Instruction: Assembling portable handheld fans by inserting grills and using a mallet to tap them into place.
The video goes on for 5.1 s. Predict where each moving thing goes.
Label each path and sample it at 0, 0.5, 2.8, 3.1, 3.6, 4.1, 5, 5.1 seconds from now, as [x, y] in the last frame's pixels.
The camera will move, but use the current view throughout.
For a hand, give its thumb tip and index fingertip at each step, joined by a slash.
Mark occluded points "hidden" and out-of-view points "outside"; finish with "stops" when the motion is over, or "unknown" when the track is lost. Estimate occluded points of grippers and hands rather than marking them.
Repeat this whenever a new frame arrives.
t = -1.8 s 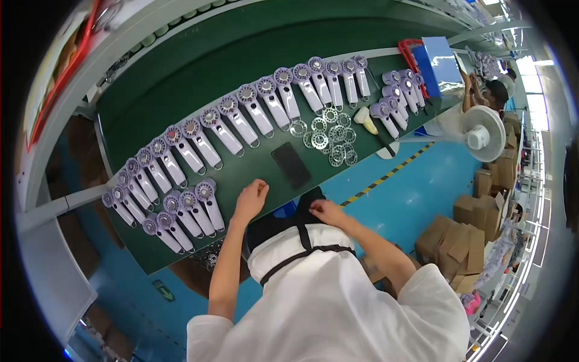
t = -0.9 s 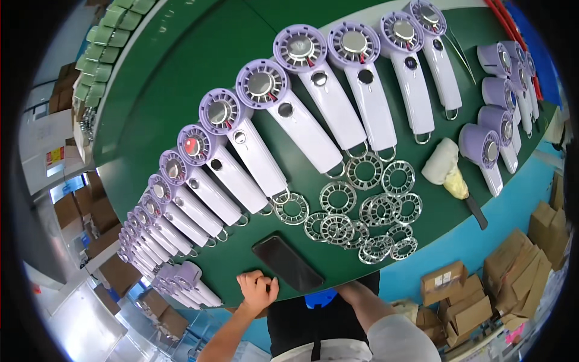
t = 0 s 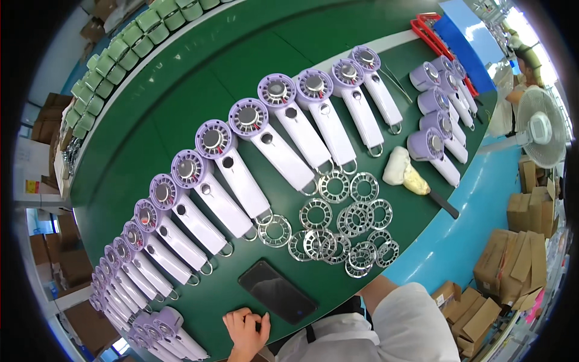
right hand: [308, 271]/[305, 255] [309, 284]/[302, 268] unknown

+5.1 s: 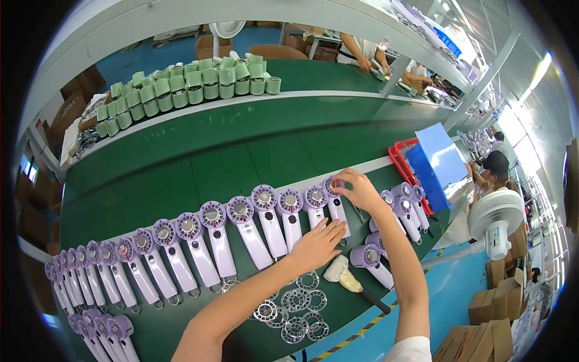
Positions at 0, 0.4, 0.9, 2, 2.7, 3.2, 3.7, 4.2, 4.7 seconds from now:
purple handheld fan: [124, 336] [124, 336] [124, 336] [124, 336] [124, 336] [135, 329] [160, 337] [167, 335] [156, 336]
round chrome fan grill: hidden hidden hidden hidden hidden hidden [186, 320] [181, 324] [179, 334]
left hand: [340, 251]/[343, 229] [339, 250]/[343, 229] [337, 250]/[343, 227] [341, 260]/[346, 238] [155, 345]/[147, 340] [147, 339]/[131, 336] [170, 343]/[160, 335] [176, 340]/[168, 333] [164, 338]/[159, 333]
right hand: [336, 191]/[335, 181] [343, 181]/[344, 172] [321, 197]/[323, 189] [357, 191]/[359, 181] [293, 298]/[287, 282] [296, 292]/[294, 278] [197, 334]/[187, 321] [187, 326]/[182, 304] [189, 337]/[177, 328]

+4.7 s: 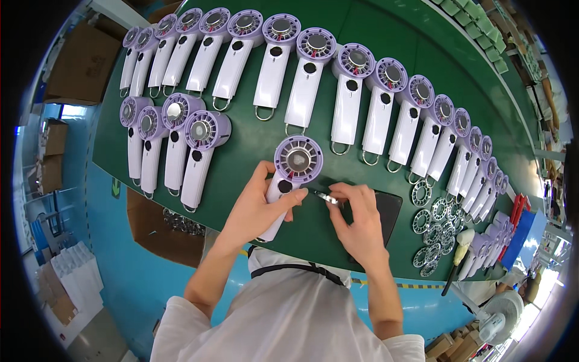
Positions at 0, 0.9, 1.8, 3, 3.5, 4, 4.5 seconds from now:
purple handheld fan: [288, 181] [310, 187] [317, 201] [294, 205] [309, 201] stops
mallet with wrapped head: [460, 255] [460, 255] [460, 255] [460, 255] [471, 255] [380, 199] [406, 216]
round chrome fan grill: [326, 196] [366, 193] [346, 204] [300, 194] [330, 188] [332, 190] [334, 190]
left hand: [305, 192]/[287, 177] [326, 203]/[308, 183] [330, 213]/[315, 206] [291, 201]/[294, 199] [317, 197]/[305, 200] [318, 202]/[304, 202] [318, 203]/[303, 203]
right hand: [334, 205]/[335, 189] [373, 189]/[379, 170] [347, 194]/[347, 182] [434, 235]/[441, 227] [460, 272]/[462, 267] [393, 232]/[398, 208] [404, 243]/[407, 223]

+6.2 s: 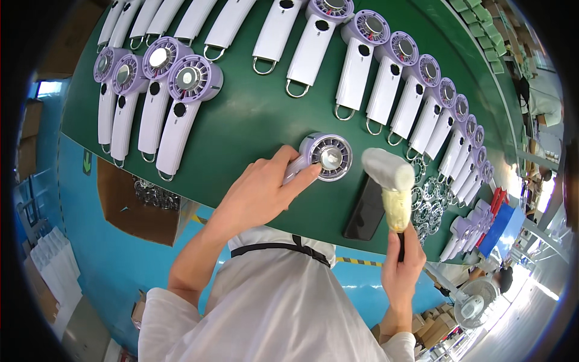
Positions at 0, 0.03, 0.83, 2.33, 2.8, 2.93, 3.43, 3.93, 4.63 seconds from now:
purple handheld fan: [183, 110] [183, 110] [183, 110] [183, 110] [197, 118] [211, 118] [240, 117] [241, 146] [226, 155]
mallet with wrapped head: [396, 201] [393, 201] [377, 203] [446, 227] stops
round chrome fan grill: [330, 158] [331, 159] [332, 158] [342, 136] stops
round chrome fan grill: hidden hidden hidden [425, 221] [425, 221] [425, 221] [441, 209] [373, 136] [284, 125]
left hand: [316, 170]/[295, 174] [316, 170]/[295, 174] [317, 169]/[294, 174] [181, 119]/[152, 107] [201, 126]/[185, 115] [213, 124]/[199, 113] [233, 125]/[227, 125] [273, 151]/[261, 135] [270, 174]/[248, 145]
right hand: [392, 235]/[399, 215] [390, 234]/[398, 213] [382, 235]/[393, 212] [430, 239]/[431, 240] [433, 240]/[442, 240] [426, 226]/[436, 223] [452, 219]/[449, 211] [391, 134]/[372, 121] [263, 118]/[257, 103]

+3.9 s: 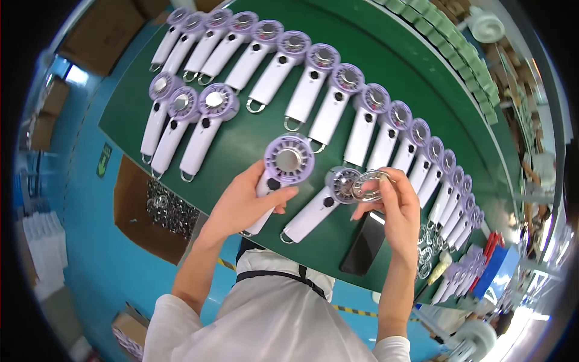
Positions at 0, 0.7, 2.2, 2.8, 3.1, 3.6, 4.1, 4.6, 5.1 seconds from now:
purple handheld fan: [275, 181] [262, 186] [257, 182] [294, 182] [248, 182] [248, 196] [261, 179] [260, 196] [260, 187]
mallet with wrapped head: [437, 273] [437, 273] [437, 273] [437, 273] [437, 273] [437, 273] [438, 270] [423, 240] [384, 178]
round chrome fan grill: [371, 186] [304, 171] [300, 177] [312, 184] [261, 150] [254, 151] [251, 143] [293, 160] [299, 158]
left hand: [295, 190]/[285, 178] [291, 207]/[274, 184] [275, 186]/[271, 185] [290, 185]/[287, 182] [257, 165]/[257, 173] [254, 168]/[253, 180] [245, 156]/[245, 177] [278, 173]/[271, 187] [280, 171]/[269, 186]
right hand: [383, 183]/[370, 173] [293, 164]/[290, 152] [282, 178]/[284, 129] [320, 209]/[340, 147] [432, 268]/[438, 265] [419, 261]/[423, 261] [430, 277]/[435, 278] [439, 282]/[442, 280] [380, 225]/[382, 209]

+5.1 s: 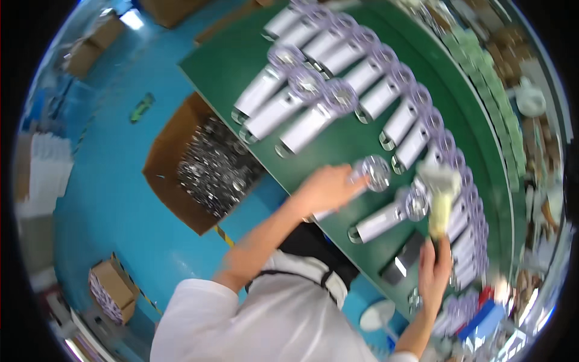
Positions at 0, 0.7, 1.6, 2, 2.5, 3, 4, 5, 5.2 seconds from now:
purple handheld fan: [351, 186] [350, 186] [354, 185] [355, 188] [354, 182] [388, 193] [358, 171] stops
purple handheld fan: [317, 116] [317, 116] [317, 116] [317, 116] [317, 116] [317, 116] [317, 116] [385, 217] [395, 236]
mallet with wrapped head: [440, 208] [403, 190] [403, 212] [414, 202] [452, 264] [438, 310] [452, 299] stops
round chrome fan grill: [375, 173] [377, 173] [379, 173] [379, 175] [371, 168] [404, 183] [384, 158] stops
left hand: [368, 178]/[345, 188] [368, 183]/[346, 194] [367, 181]/[345, 193] [366, 180]/[343, 193] [355, 188]/[340, 169] [378, 206]/[371, 177] [315, 128]/[295, 106] [393, 240]/[384, 218] [401, 250]/[390, 235]
right hand: [428, 244]/[431, 232] [407, 225]/[413, 209] [399, 247]/[409, 231] [403, 237]/[413, 220] [427, 279]/[430, 276] [424, 319]/[426, 321] [438, 288]/[442, 286] [438, 275]/[444, 270] [440, 269]/[456, 255]

